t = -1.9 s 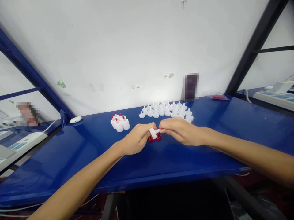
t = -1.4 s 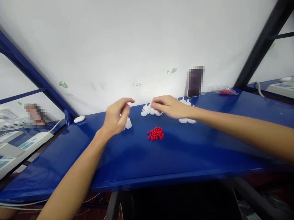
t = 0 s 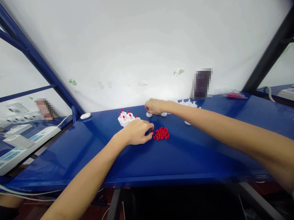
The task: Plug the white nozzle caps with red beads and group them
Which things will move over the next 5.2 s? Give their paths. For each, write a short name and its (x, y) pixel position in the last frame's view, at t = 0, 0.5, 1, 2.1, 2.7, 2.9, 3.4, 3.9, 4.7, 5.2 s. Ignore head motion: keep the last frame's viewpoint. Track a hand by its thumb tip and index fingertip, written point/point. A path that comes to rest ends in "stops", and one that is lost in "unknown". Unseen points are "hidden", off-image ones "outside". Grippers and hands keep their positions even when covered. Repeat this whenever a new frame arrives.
white nozzle cap: (149, 114) (160, 114) (168, 124) hidden (168, 126) (171, 129) (176, 135) (175, 129) (137, 112) (136, 114)
red bead: hidden (156, 123) (161, 121) (168, 129) (161, 126) (163, 128) (167, 134) (166, 127) (132, 108) hidden
left hand: (152, 134)/(152, 133) (156, 127)/(155, 128) (160, 123)/(160, 123) (167, 132)/(166, 134) (161, 128)/(158, 133) (163, 129)/(160, 134) (158, 134)/(161, 141) (165, 128)/(162, 133) (134, 110)/(132, 113) (133, 111)/(133, 113)
right hand: (150, 113)/(149, 112) (161, 111)/(164, 111) (166, 118)/(164, 125) (170, 126)/(174, 130) (161, 134)/(162, 129) (163, 136)/(172, 132) (168, 142)/(181, 141) (164, 136)/(174, 135) (169, 123)/(176, 129) (167, 127)/(174, 132)

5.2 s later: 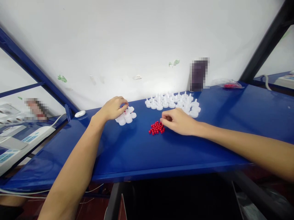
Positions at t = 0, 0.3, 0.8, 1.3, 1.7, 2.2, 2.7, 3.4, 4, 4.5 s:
white nozzle cap: (130, 109) (132, 111) (133, 107) (133, 107) (133, 107) (133, 103) (131, 109) (124, 112) hidden hidden
white nozzle cap: hidden hidden hidden hidden hidden hidden hidden (153, 106) (154, 107) (163, 113)
red bead: hidden hidden hidden (132, 108) (131, 107) (130, 106) (129, 105) (122, 108) hidden hidden
left hand: (127, 106)/(128, 109) (129, 104)/(129, 107) (132, 106)/(130, 107) (129, 99)/(129, 104) (123, 96)/(117, 104) (109, 92)/(105, 100) (119, 98)/(117, 101) (120, 93)/(113, 101) (149, 124)/(150, 126) (153, 124)/(151, 128)
right hand: (162, 121)/(169, 125) (163, 122)/(169, 126) (163, 122)/(168, 127) (157, 117)/(157, 118) (136, 108)/(128, 107) (137, 103)/(131, 103) (134, 110)/(130, 110) (150, 100)/(147, 98) (153, 106)/(154, 105) (162, 112)/(162, 113)

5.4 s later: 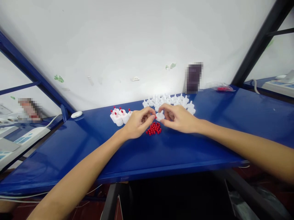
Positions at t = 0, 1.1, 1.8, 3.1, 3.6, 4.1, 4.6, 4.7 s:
white nozzle cap: (160, 116) (161, 114) (158, 117) (161, 114) (162, 116) (161, 121) stops
red bead: (155, 117) (143, 153) (153, 121) (152, 113) (154, 117) (154, 121) hidden hidden
left hand: (155, 117)/(155, 118) (143, 158)/(145, 150) (154, 124)/(153, 120) (155, 116)/(152, 114) (153, 119)/(152, 118) (154, 123)/(148, 128) (146, 122)/(148, 128) (148, 121)/(149, 127)
right hand: (161, 121)/(159, 115) (160, 117)/(160, 114) (159, 122)/(157, 116) (159, 120)/(154, 110) (157, 123)/(160, 119) (158, 128)/(163, 125) (157, 128)/(166, 129) (156, 126)/(166, 128)

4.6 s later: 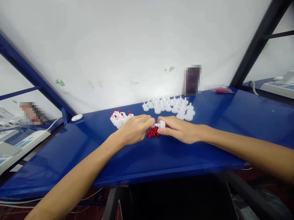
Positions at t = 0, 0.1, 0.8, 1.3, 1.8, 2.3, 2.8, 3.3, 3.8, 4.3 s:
white nozzle cap: (161, 125) (160, 124) (129, 104) (128, 108) (128, 110) (128, 113) (130, 113) (132, 114) hidden hidden
left hand: (146, 124)/(148, 131) (148, 124)/(149, 130) (125, 106)/(126, 107) (125, 107)/(124, 110) (124, 108)/(125, 111) (128, 111)/(127, 112) (131, 115)/(131, 111) (134, 116)/(135, 112) (132, 118)/(132, 114) (134, 109)/(134, 114)
right hand: (156, 131)/(165, 131) (155, 129)/(165, 131) (158, 125)/(161, 127) (158, 126)/(161, 129) (157, 127)/(162, 131) (157, 127)/(161, 131) (157, 128)/(161, 131) (157, 128)/(161, 132) (157, 128)/(162, 132) (167, 111)/(168, 113)

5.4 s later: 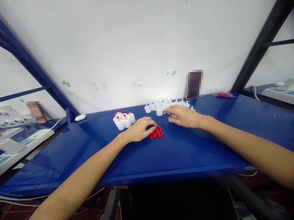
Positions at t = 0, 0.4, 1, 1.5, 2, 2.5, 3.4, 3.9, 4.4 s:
white nozzle cap: (171, 119) (171, 119) (164, 113) (160, 114) (160, 114) (165, 113) (162, 117) (164, 119) (163, 123)
red bead: hidden hidden hidden (151, 124) (151, 121) (155, 114) (155, 117) (156, 119) hidden
left hand: (157, 127)/(158, 129) (153, 126)/(157, 130) (151, 129)/(157, 128) (151, 126)/(152, 125) (153, 124)/(151, 122) (157, 115)/(154, 114) (155, 119)/(156, 118) (155, 120)/(154, 126) (149, 123)/(153, 129)
right hand: (170, 117)/(162, 113) (170, 118)/(170, 116) (164, 114)/(165, 112) (165, 117)/(157, 112) (161, 119)/(159, 113) (162, 119)/(163, 110) (160, 124)/(155, 113) (159, 127)/(161, 119) (159, 127)/(166, 128)

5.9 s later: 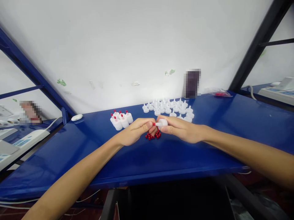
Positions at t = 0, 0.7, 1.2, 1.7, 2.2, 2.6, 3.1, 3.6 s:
white nozzle cap: (162, 123) (130, 120) (134, 123) (134, 124) hidden hidden hidden hidden
white nozzle cap: (173, 114) (173, 114) (173, 114) (168, 114) (163, 125) (164, 125) (164, 123) (160, 120)
red bead: (154, 124) (129, 114) (130, 119) (132, 121) hidden hidden hidden hidden
red bead: hidden hidden hidden hidden hidden hidden (148, 136) (147, 121)
left hand: (155, 121)/(150, 134) (131, 116)/(130, 119) (132, 122)/(130, 124) (131, 110)/(126, 116) (143, 120)/(133, 125) (147, 138)/(142, 137) (147, 138)/(142, 139) (146, 123)/(142, 126)
right hand: (159, 129)/(161, 131) (173, 110)/(178, 111) (174, 111)/(177, 114) (171, 112)/(170, 113) (164, 123)/(160, 121) (165, 129)/(164, 125) (165, 126)/(163, 123) (163, 124)/(157, 118)

